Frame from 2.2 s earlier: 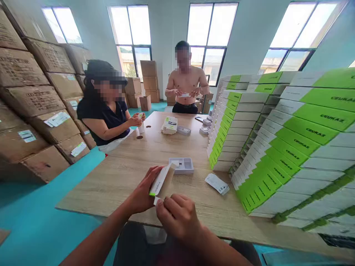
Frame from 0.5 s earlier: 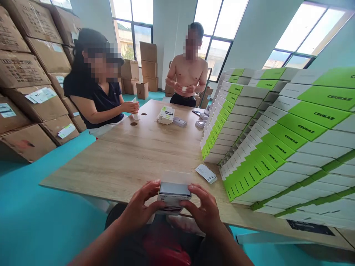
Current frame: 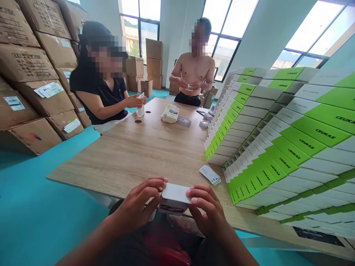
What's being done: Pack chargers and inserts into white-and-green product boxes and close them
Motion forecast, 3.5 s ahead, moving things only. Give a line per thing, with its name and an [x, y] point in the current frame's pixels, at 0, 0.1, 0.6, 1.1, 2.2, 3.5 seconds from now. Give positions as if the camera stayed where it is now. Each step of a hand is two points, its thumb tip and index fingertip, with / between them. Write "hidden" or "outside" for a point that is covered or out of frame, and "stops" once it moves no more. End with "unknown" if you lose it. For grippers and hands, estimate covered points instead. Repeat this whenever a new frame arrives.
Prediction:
white-and-green product box: [175, 198] [175, 199] [175, 197] [176, 199] [267, 80] [258, 81]
white-and-green product box: [140, 104] [140, 104] [140, 104] [140, 104] [140, 104] [177, 148]
left hand: [156, 196]/[164, 197] [160, 204]/[167, 201] [169, 192]/[173, 183] [162, 199]/[172, 195] unknown
right hand: [189, 207]/[186, 203] [186, 210]/[183, 206] [185, 196]/[185, 195] [186, 210]/[181, 202] [260, 68]/[260, 69] [201, 181]/[197, 179]

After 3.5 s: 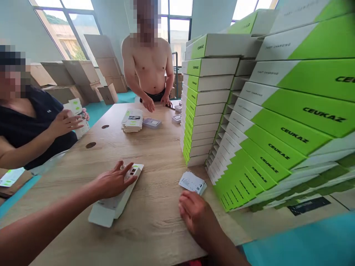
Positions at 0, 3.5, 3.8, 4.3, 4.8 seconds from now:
plastic tray with charger: hidden [130, 193] [123, 210] [139, 223] [142, 244]
left hand: [135, 172]/[135, 163] [73, 244]/[91, 181] outside/[63, 213] outside/[87, 219] outside/[100, 207]
right hand: [182, 204]/[178, 201] [117, 235]/[125, 214] [127, 254]/[104, 213] [136, 243]/[138, 199] outside/[138, 223]

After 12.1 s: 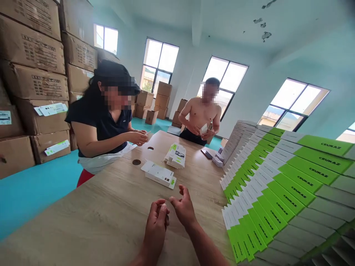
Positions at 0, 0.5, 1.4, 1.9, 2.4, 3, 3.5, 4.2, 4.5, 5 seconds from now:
white-and-green product box: [159, 174] [173, 182] outside outside outside outside outside outside outside outside
left hand: [168, 204]/[165, 203] [162, 199]/[156, 193] outside/[205, 247] outside outside outside unknown
right hand: [172, 199]/[177, 188] [183, 187]/[173, 185] outside outside outside outside outside outside outside outside

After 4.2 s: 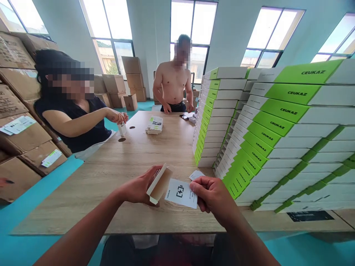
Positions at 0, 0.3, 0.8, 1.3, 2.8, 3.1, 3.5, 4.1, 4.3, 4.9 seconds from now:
white-and-green product box: [159, 185] [158, 184] [138, 159] [138, 138] [146, 141] [145, 145] [157, 148] [158, 145] [160, 145] [172, 129]
left hand: [159, 207]/[166, 168] [158, 209]/[166, 170] [149, 196]/[156, 162] [152, 175]/[154, 164] [150, 168]/[151, 161] [147, 166]/[149, 161] [146, 166]/[148, 157] [152, 174]/[158, 164] [152, 175]/[158, 166] [154, 172]/[157, 168]
right hand: [189, 182]/[190, 192] [180, 170]/[175, 181] [166, 182]/[165, 189] [162, 176]/[162, 175] [165, 174]/[167, 164] [170, 173]/[166, 166] [174, 165]/[172, 164] [173, 163]/[172, 166] [175, 163]/[176, 168] [169, 176]/[165, 171]

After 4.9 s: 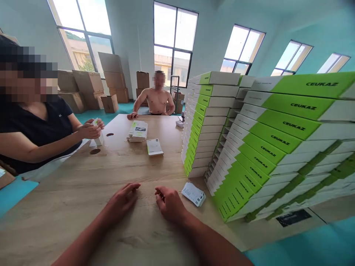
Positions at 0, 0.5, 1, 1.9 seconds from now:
stack of insert cards: [194, 194] [186, 194] [181, 224] [176, 207]
left hand: [137, 193]/[142, 186] [137, 193]/[141, 189] [170, 228]/[178, 225] [170, 213]/[175, 204]
right hand: [156, 196]/[151, 189] [188, 206]/[185, 195] [181, 227]/[171, 225] [178, 213]/[179, 189]

